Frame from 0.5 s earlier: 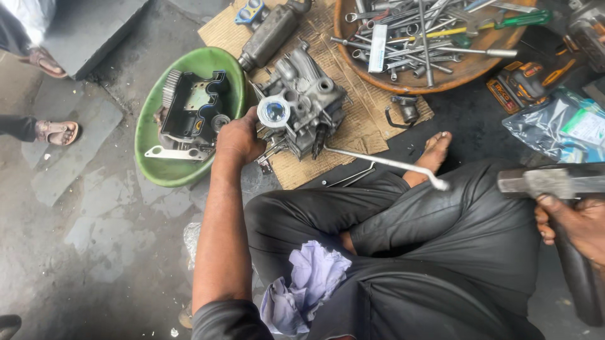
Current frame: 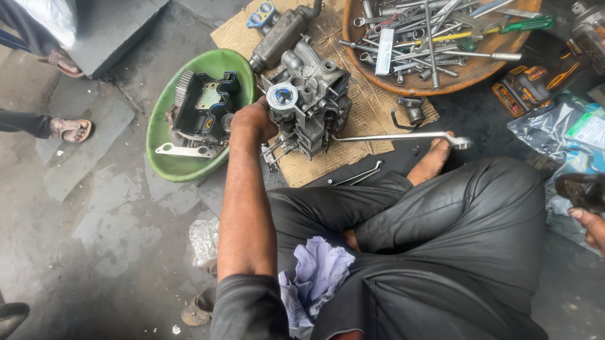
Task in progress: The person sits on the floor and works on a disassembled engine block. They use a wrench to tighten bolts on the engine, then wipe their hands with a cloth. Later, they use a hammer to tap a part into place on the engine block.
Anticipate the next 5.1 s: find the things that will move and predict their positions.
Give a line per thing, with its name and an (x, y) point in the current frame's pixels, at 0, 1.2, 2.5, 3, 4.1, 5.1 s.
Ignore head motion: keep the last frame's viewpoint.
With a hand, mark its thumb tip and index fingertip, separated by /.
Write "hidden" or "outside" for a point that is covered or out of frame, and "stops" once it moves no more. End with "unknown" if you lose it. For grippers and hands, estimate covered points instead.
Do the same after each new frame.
steel hammer with dark handle: (584, 193) hidden (562, 265) stops
long silver ring wrench: (402, 137) (402, 137) (519, 173) hidden (483, 156) (483, 156)
small flanged metal pipe housing: (412, 110) (412, 110) (412, 110) (412, 110) (406, 188) (406, 191)
left hand: (269, 129)/(269, 102) (278, 154)/(254, 112) (363, 239)/(360, 227) (389, 204)/(387, 189) (389, 209)/(388, 172) (381, 205)/(383, 190)
right hand: (562, 201)/(557, 213) (494, 180)/(505, 154) (533, 185)/(537, 193) (435, 140)/(446, 136) (408, 204)/(416, 179) (405, 205)/(414, 180)

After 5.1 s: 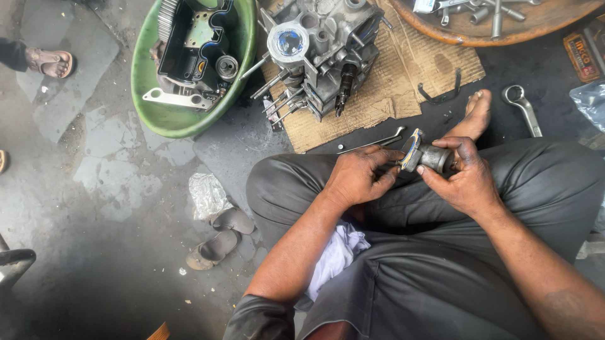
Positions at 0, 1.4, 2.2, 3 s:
small flanged metal pipe housing: (427, 157) (423, 162) (426, 159) (425, 170)
right hand: (423, 171)/(438, 143) (419, 175)/(430, 148) (438, 178)/(444, 148) (423, 175)/(430, 153)

